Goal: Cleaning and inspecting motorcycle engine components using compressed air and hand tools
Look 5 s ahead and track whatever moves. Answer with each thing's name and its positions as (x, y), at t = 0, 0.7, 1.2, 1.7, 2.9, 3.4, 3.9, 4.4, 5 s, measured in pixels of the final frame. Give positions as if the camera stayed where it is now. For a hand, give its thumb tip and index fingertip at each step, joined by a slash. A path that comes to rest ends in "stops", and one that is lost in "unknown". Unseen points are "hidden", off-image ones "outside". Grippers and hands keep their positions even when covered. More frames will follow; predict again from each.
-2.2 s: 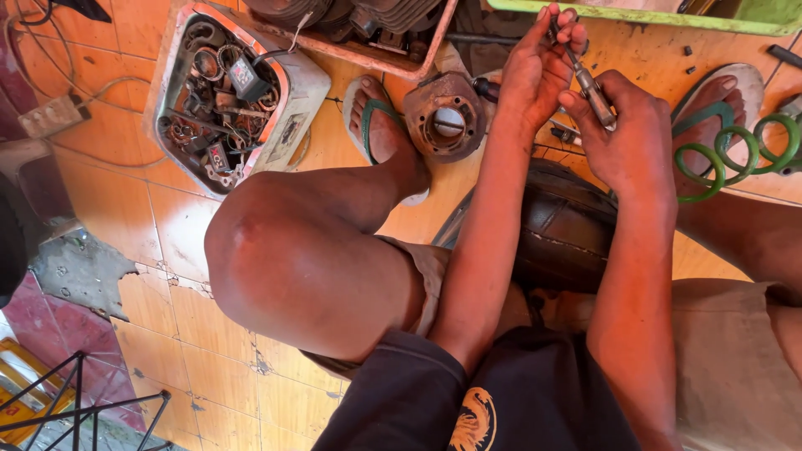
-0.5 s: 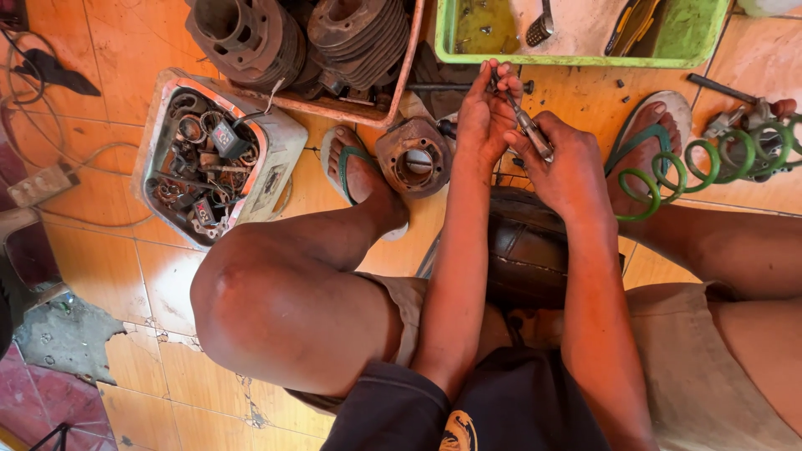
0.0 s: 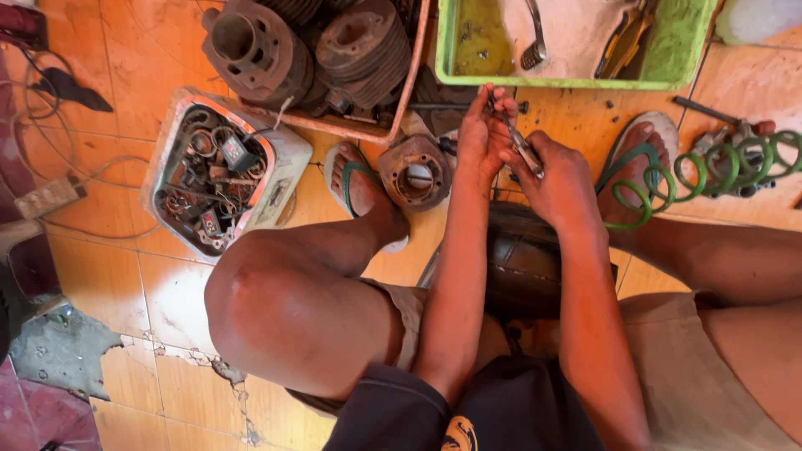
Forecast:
metal air blow gun with green coiled hose: (524, 149) (523, 157) (538, 150) (539, 155) (537, 156) (542, 155) (520, 147) (521, 154) (523, 155)
small dark metal engine part: (490, 105) (491, 113) (485, 104) (477, 91) (478, 99) (479, 97) (473, 89) (463, 93) (453, 110)
left hand: (485, 86)/(489, 86) (484, 94)/(495, 92) (482, 91)/(485, 78) (486, 92)/(485, 68) (486, 100)/(486, 74) (490, 95)/(487, 76) (458, 72)/(469, 64) (447, 73)/(453, 67) (448, 89)/(443, 89)
right hand: (507, 157)/(529, 163) (506, 158)/(522, 168) (518, 154)/(539, 165) (516, 160)/(532, 165) (513, 159)/(536, 172) (519, 160)/(539, 176) (502, 154)/(516, 160) (503, 162)/(516, 171) (501, 164)/(512, 164)

